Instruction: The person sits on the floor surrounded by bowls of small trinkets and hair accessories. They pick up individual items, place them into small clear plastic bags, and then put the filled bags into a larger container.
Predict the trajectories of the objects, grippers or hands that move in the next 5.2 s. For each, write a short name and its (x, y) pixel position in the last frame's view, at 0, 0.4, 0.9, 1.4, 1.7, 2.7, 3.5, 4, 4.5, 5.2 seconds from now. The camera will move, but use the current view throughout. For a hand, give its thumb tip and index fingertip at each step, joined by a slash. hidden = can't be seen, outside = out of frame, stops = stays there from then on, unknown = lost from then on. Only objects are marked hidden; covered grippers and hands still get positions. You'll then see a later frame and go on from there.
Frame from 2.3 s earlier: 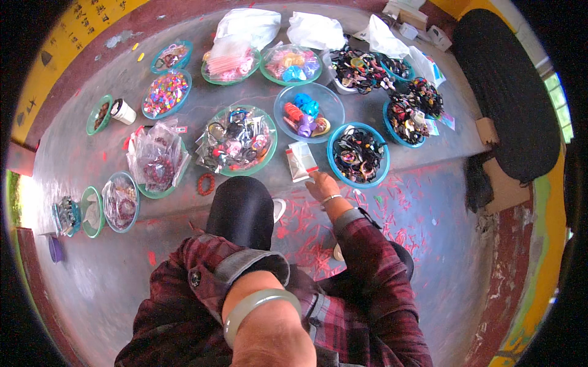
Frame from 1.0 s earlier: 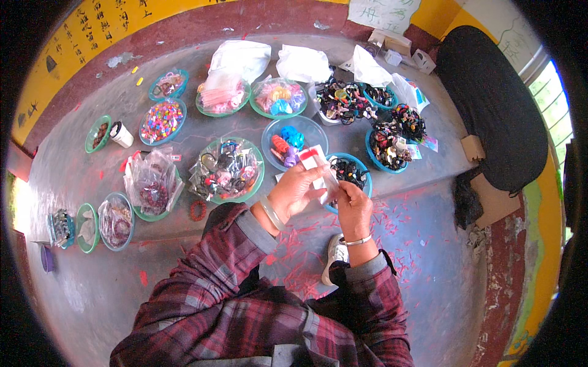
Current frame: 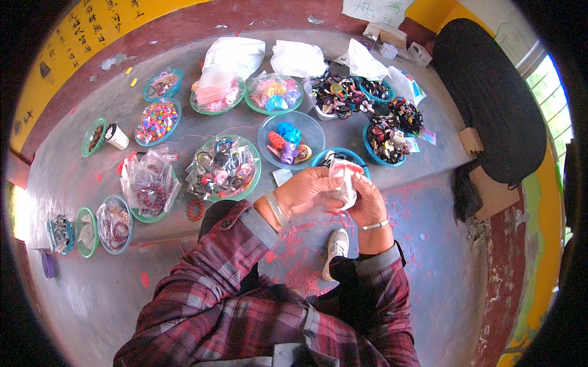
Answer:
stack of small clear bags with red strips: (344, 183) (327, 173) (326, 169) (327, 163) (334, 167) (328, 164) (325, 163) (326, 165) (291, 144) (278, 186)
left hand: (337, 177)/(347, 177) (325, 162)/(332, 164) (318, 157)/(326, 155) (321, 156)/(327, 152) (328, 176)/(334, 170) (317, 156)/(322, 153) (318, 157)/(323, 152) (309, 151)/(319, 146) (274, 133)/(281, 128) (277, 179)/(273, 175)
right hand: (356, 172)/(346, 170) (338, 180)/(337, 182) (343, 177)/(340, 178) (342, 179)/(341, 176) (366, 172)/(357, 170) (348, 178)/(350, 179) (342, 180)/(345, 174) (343, 183)/(341, 176) (352, 179)/(349, 176) (355, 179)/(348, 178)

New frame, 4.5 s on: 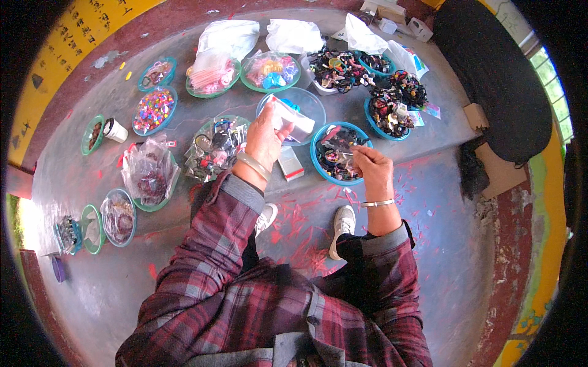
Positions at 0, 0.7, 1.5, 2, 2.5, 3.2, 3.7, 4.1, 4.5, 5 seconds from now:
stack of small clear bags with red strips: (290, 118) (282, 164) (292, 155) stops
single small clear bag with red strip: (341, 143) (336, 145) (343, 141) (347, 143) (325, 137) (350, 145) stops
left hand: (271, 108)/(279, 103) (280, 157)/(275, 153) (341, 148)/(347, 154) (342, 145)/(345, 147) (331, 142)/(340, 144) (347, 153)/(347, 155) (348, 154)/(349, 154) (349, 154)/(348, 154) (347, 152)/(345, 151) (346, 155)/(348, 156)
right hand: (356, 152)/(352, 149) (359, 152)/(352, 151) (353, 156)/(351, 153) (355, 158)/(353, 158) (337, 163)/(339, 156) (357, 157)/(355, 157) (355, 159)/(357, 160) (353, 159)/(355, 158) (355, 156)/(355, 159) (357, 155)/(355, 153)

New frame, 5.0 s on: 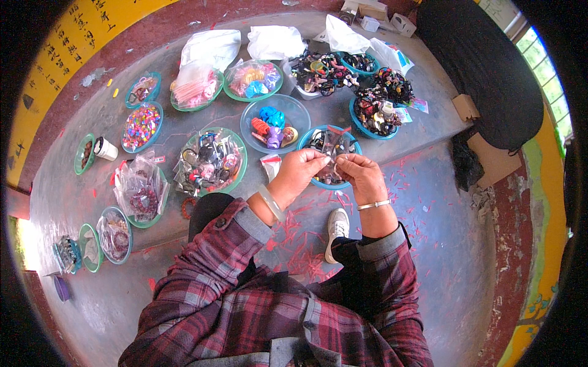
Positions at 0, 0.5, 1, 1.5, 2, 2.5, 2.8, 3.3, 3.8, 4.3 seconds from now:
single small clear bag with red strip: (336, 149) (329, 144) (340, 140) (330, 143) (328, 144) (335, 155) (337, 159) (338, 162) (336, 162) (334, 159)
left hand: (329, 160)/(331, 161) (323, 156)/(316, 155) (337, 172)/(338, 160) (322, 151)/(323, 152) (324, 153)/(323, 154) (325, 165)/(324, 163) (326, 166)/(329, 158) (330, 175)/(338, 166) (327, 169)/(332, 166) (328, 161)/(331, 155)
right hand: (341, 159)/(339, 157) (337, 158)/(335, 156) (348, 153)/(344, 152) (337, 160)/(336, 160) (334, 164)/(333, 163) (343, 166)/(343, 148) (337, 171)/(337, 165) (337, 170)/(334, 164) (340, 168)/(339, 161) (336, 170)/(335, 167)

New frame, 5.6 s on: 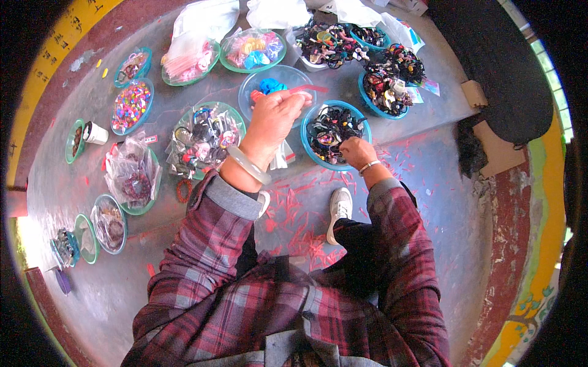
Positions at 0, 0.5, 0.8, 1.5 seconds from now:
single small clear bag with red strip: (300, 99) (319, 108) (325, 110) hidden
left hand: (301, 96)/(310, 100) (314, 104)/(318, 107) (316, 106)/(320, 108) unknown
right hand: (344, 152)/(344, 153) (326, 150)/(321, 144) (324, 149)/(324, 148) (378, 137)/(378, 134)

